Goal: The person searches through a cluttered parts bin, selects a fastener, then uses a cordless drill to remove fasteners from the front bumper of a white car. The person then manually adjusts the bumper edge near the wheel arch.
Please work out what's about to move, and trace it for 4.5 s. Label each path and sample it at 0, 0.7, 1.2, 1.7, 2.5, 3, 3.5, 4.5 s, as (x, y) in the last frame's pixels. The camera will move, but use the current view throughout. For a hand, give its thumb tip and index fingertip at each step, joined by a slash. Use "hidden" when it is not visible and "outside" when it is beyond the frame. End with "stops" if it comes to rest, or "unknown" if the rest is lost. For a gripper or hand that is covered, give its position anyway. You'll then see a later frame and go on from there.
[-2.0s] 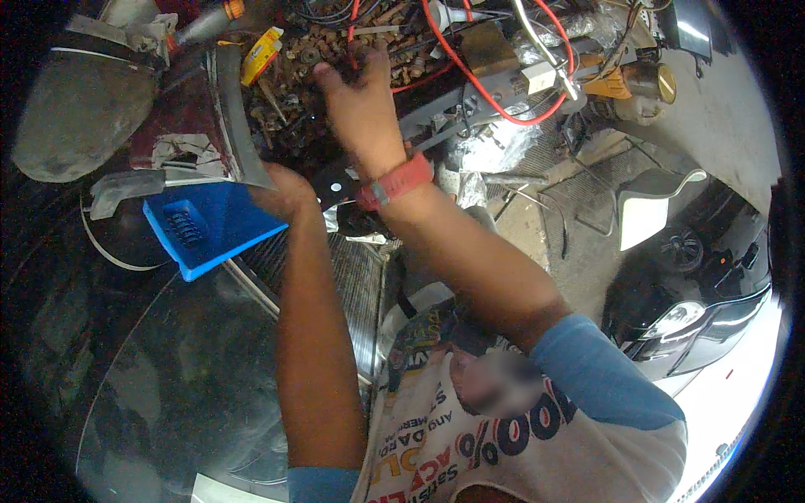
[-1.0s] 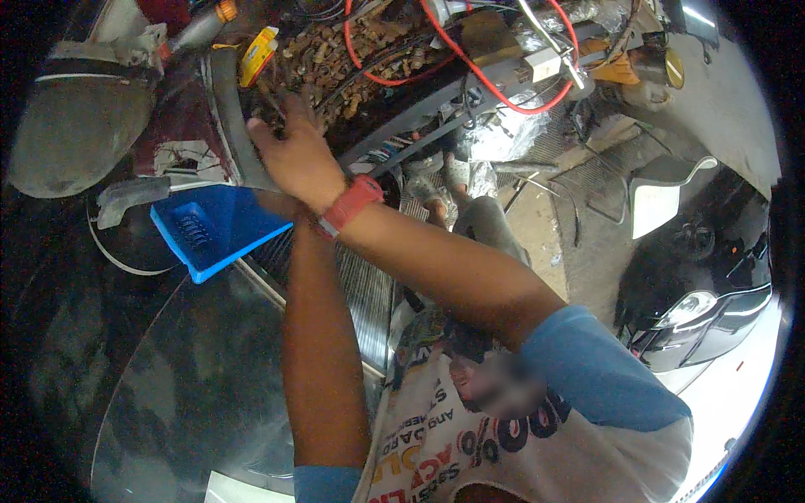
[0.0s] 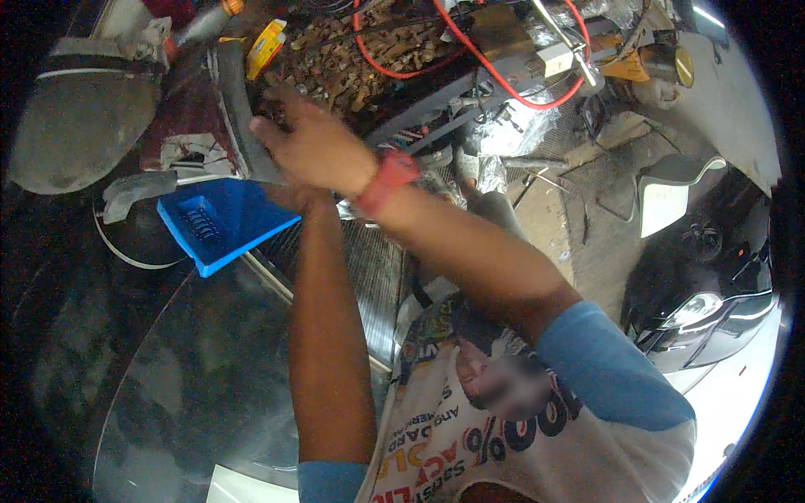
small brass-colored bolt: hidden hidden hidden (417, 135) (577, 334) (599, 357) (608, 331) (470, 80)
left hand: (280, 133)/(270, 136) (281, 149)/(268, 154) (284, 145)/(272, 151) (277, 137)/(270, 148) (554, 342)/(565, 318) (590, 362)/(597, 352) (604, 345)/(607, 333) (334, 147)/(319, 137)
right hand: (259, 120)/(283, 88) (394, 69)/(382, 53) (369, 70)/(362, 55) (428, 143)/(437, 133) (575, 341)/(582, 337) (595, 361)/(600, 357) (607, 336)/(608, 333) (473, 89)/(474, 78)

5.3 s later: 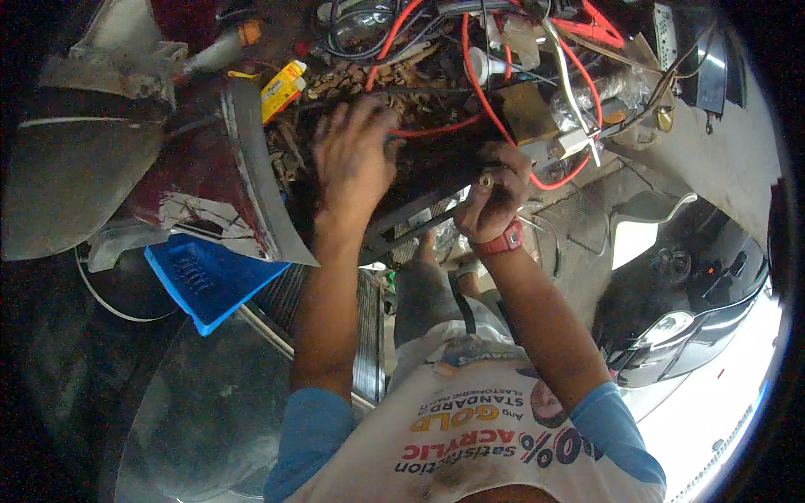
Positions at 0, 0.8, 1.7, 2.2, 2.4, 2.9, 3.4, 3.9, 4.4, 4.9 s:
small brass-colored bolt: (485, 181) (495, 196) (480, 184) (482, 179) (485, 177) (480, 179) (481, 184) (484, 186) (477, 189) (474, 191)
left hand: (387, 143)/(388, 116) (376, 173)/(370, 155) (344, 156)/(318, 132) (351, 170)/(322, 121) (338, 159)/(312, 120) (337, 185)/(323, 126) (348, 182)/(335, 121) (376, 174)/(389, 161) (391, 155)/(399, 120) (364, 93)/(348, 81)
right hand: (479, 175)/(483, 169) (476, 194)/(481, 189) (466, 179)/(469, 175) (470, 176)/(475, 171) (470, 174)/(475, 170) (471, 174)/(475, 169) (468, 178)/(473, 173) (469, 182)/(472, 180) (466, 181)/(470, 182) (461, 186)/(467, 181)

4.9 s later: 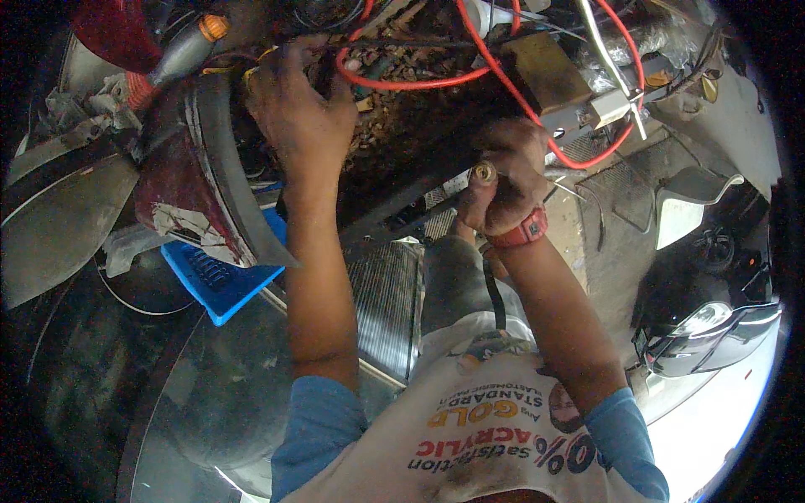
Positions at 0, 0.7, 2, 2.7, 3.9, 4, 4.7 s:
left hand: (349, 66)/(329, 56) (376, 130)/(370, 106) (376, 133)/(357, 102) (367, 121)/(321, 86) (382, 93)/(337, 58) (385, 91)/(342, 56) (367, 116)/(323, 92)

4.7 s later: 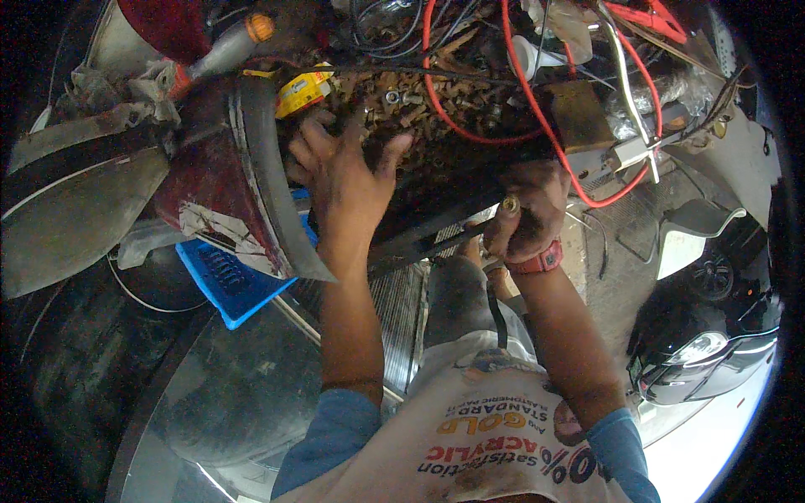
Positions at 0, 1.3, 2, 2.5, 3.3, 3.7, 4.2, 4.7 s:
small brass-colored bolt: (509, 204) (509, 203) (508, 190) (491, 161) (587, 350) (592, 367) (655, 368) (723, 347)
left hand: (405, 139)/(364, 109) (405, 182)/(380, 157) (409, 173)/(376, 149) (401, 164)/(374, 148) (549, 310)/(549, 299) (644, 355)/(648, 347) (668, 370)/(669, 364) (724, 347)/(724, 343)
right hand: (498, 199)/(503, 189) (501, 197)/(510, 187) (499, 188)/(504, 181) (499, 173)/(507, 164) (547, 389)/(547, 388) (592, 370)/(588, 367) (655, 370)/(653, 367) (722, 350)/(722, 349)

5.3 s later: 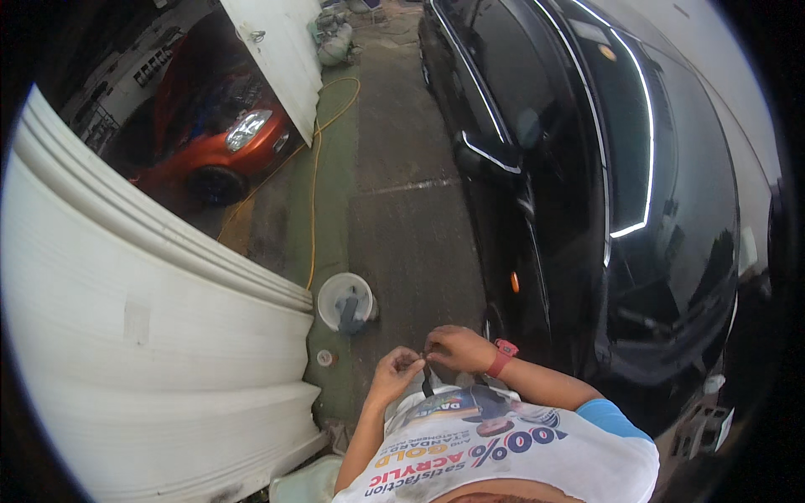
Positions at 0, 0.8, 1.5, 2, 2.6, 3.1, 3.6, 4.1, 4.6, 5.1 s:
left hand: (421, 364)/(418, 358) (382, 96)/(384, 98) (351, 48)/(352, 50) (358, 20)/(359, 22) (375, 5)/(376, 6) outside outside outside outside outside
right hand: (433, 357)/(432, 346) (420, 92)/(421, 94) (408, 78)/(416, 81) (419, 76)/(425, 82) (399, 5)/(403, 6) (426, 28)/(431, 31) outside (441, 10)/(442, 12) outside outside

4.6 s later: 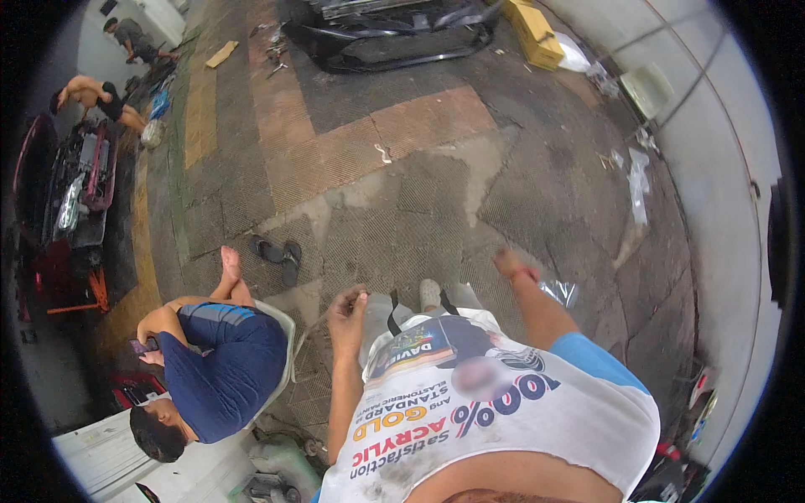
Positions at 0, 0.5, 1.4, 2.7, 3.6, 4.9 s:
left hand: (365, 297)/(362, 289) (266, 150)/(267, 148) (212, 50)/(213, 52) (221, 26)/(224, 25) (208, 12)/(210, 14) (241, 24)/(242, 24)
right hand: (491, 259)/(498, 251) (386, 147)/(393, 142) (273, 2)/(279, 0) (253, 20)/(259, 21) (208, 32)/(208, 34) (264, 58)/(268, 57)

